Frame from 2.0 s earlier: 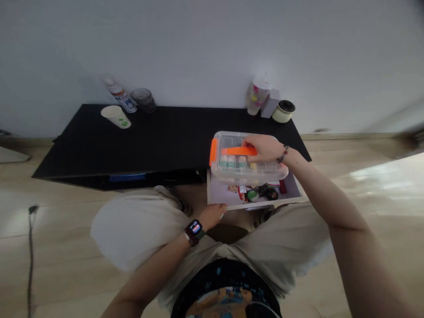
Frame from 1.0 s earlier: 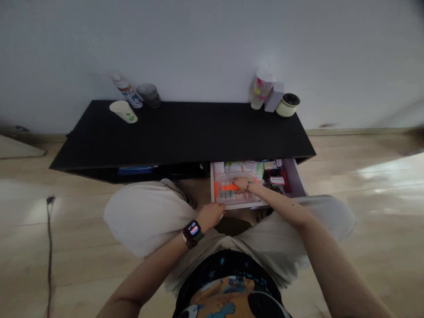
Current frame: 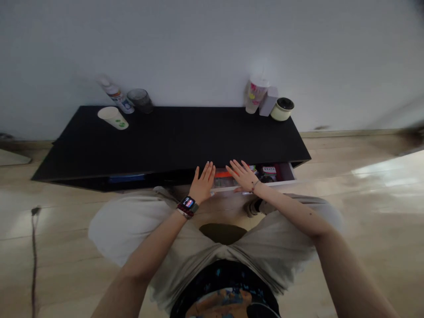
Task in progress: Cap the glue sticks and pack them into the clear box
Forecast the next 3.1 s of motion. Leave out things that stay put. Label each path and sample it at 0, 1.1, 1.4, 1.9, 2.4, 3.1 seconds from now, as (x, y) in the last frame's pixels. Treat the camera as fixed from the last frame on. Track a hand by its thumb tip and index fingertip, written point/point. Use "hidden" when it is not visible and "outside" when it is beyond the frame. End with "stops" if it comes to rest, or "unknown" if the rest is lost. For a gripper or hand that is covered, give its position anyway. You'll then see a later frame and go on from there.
pale cabinet drawer: (252, 178) (248, 164) (245, 162) stops
left hand: (214, 190)/(215, 167) (209, 170)/(216, 158) (209, 171)/(215, 164) (174, 122)/(172, 109) (189, 133)/(186, 121) (190, 132)/(188, 119)
right hand: (234, 191)/(226, 168) (228, 168)/(226, 157) (237, 159)/(235, 155) (248, 121)/(250, 107) (240, 135)/(243, 118) (239, 133)/(242, 117)

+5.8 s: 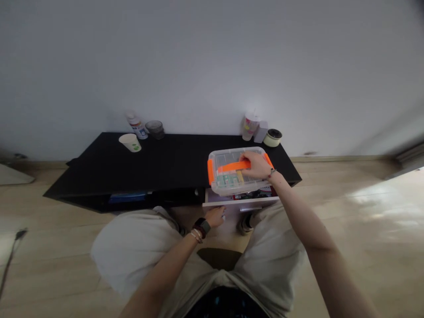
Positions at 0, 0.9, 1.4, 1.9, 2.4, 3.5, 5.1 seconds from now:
clear plastic box with orange latches: hidden (219, 151) (221, 154) (217, 152) (217, 152) (217, 152) (190, 146)
clear lid with orange handle: hidden (220, 150) (221, 151) (220, 150) (220, 149) (250, 133) (246, 152)
green and white glue stick: hidden hidden hidden hidden hidden (222, 159) (219, 138)
white glue cap: hidden hidden hidden hidden hidden (221, 154) (220, 123)
left hand: (225, 218)/(227, 212) (198, 151)/(198, 151) (197, 153)/(197, 150) (195, 150)/(198, 153) (200, 152)/(200, 157) (196, 154)/(195, 157) (169, 152)/(172, 152)

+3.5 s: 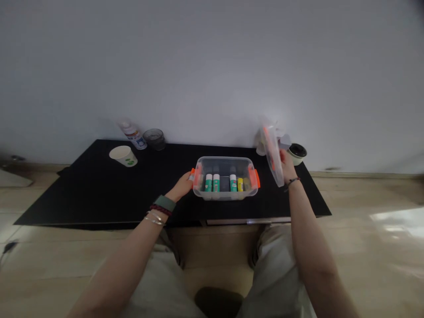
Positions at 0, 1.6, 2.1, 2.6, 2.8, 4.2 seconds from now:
clear plastic box with orange latches: (225, 178) (195, 167) stops
clear lid with orange handle: (273, 155) (265, 176) stops
green and white glue stick: (233, 183) (233, 161) (220, 205) (212, 237) (219, 208) hidden
white glue cap: (233, 177) (237, 147) (229, 192) (292, 158) (245, 185) (222, 169)
left hand: (202, 176)/(200, 178) (170, 172)/(173, 171) (227, 204)/(226, 211) (222, 214)/(223, 237) (229, 206)/(224, 209) (214, 196)/(214, 184)
right hand: (271, 154)/(271, 158) (231, 152)/(234, 146) (217, 190)/(218, 186) (273, 156)/(267, 160) (243, 185)/(245, 184) (202, 164)/(201, 162)

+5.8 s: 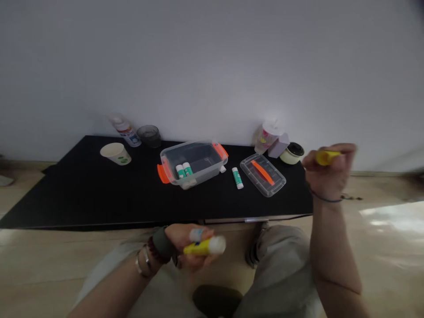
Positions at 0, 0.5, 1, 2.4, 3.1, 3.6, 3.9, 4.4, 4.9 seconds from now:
green and white glue stick: (188, 171) (188, 171) (188, 171) (201, 152) (223, 207) (216, 193) (218, 178) (217, 177) (216, 175)
green and white glue stick: (181, 173) (181, 173) (181, 173) (181, 173) (181, 173) (181, 173) (181, 173) (183, 161) (185, 150)
yellow glue stick: (204, 247) (214, 197) (227, 181) (229, 176) stops
yellow glue cap: (326, 157) (241, 168) (230, 151) stops
white glue cap: (186, 165) (186, 165) (186, 165) (196, 139) (230, 193) (249, 177) (240, 169) stops
white glue cap: (179, 167) (179, 167) (179, 167) (179, 167) (179, 167) (179, 167) (179, 167) (180, 153) (181, 140)
left hand: (220, 223)/(215, 242) (221, 202)/(217, 196) (224, 193)/(224, 188) (208, 180)/(207, 175) (229, 201)/(225, 211) (222, 192)/(219, 196) (220, 185)/(216, 183) (214, 185)/(217, 175) (212, 189)/(211, 181)
right hand: (288, 158)/(278, 157) (231, 184)/(230, 183) (226, 185)/(229, 184) (201, 157)/(200, 142) (221, 189)/(228, 195) (245, 178)/(248, 176) (242, 163)/(242, 162) unknown

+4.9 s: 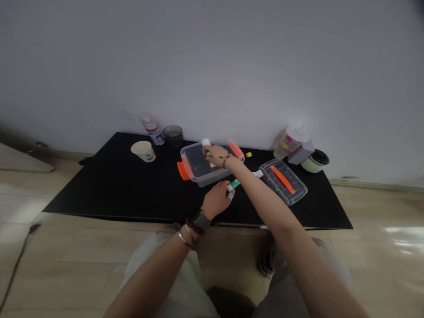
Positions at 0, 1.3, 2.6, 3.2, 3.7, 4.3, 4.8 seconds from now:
green and white glue stick: (209, 152) (236, 196) (236, 190) stops
white glue cap: (205, 142) (265, 183) (264, 178) stops
left hand: (232, 192)/(231, 184) (235, 201)/(234, 198) (266, 223)/(264, 227) (265, 229)/(262, 224) (259, 218)/(267, 215) (266, 218)/(267, 207) (271, 221)/(272, 209)
right hand: (205, 156)/(203, 149) (264, 183)/(263, 181) (256, 187)/(253, 187) (258, 185)/(255, 185) (260, 185)/(258, 184) (258, 185)/(256, 184) (257, 185)/(255, 186)

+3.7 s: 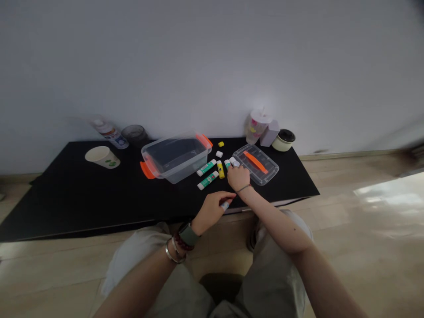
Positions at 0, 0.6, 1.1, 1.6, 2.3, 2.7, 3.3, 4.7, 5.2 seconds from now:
left hand: (229, 202)/(237, 197) (235, 200)/(237, 190) (238, 202)/(240, 191) (237, 213)/(240, 187) (206, 220)/(203, 223) (207, 218)/(204, 221) (209, 216)/(201, 223) (185, 160)/(189, 181) (210, 180)/(203, 186)
right hand: (231, 171)/(231, 171) (229, 171)/(229, 171) (228, 172)/(227, 173) (222, 177)/(222, 178) (237, 200)/(240, 199) (237, 202)/(240, 200) (237, 205)/(242, 207) (246, 155)/(245, 176) (230, 172)/(237, 176)

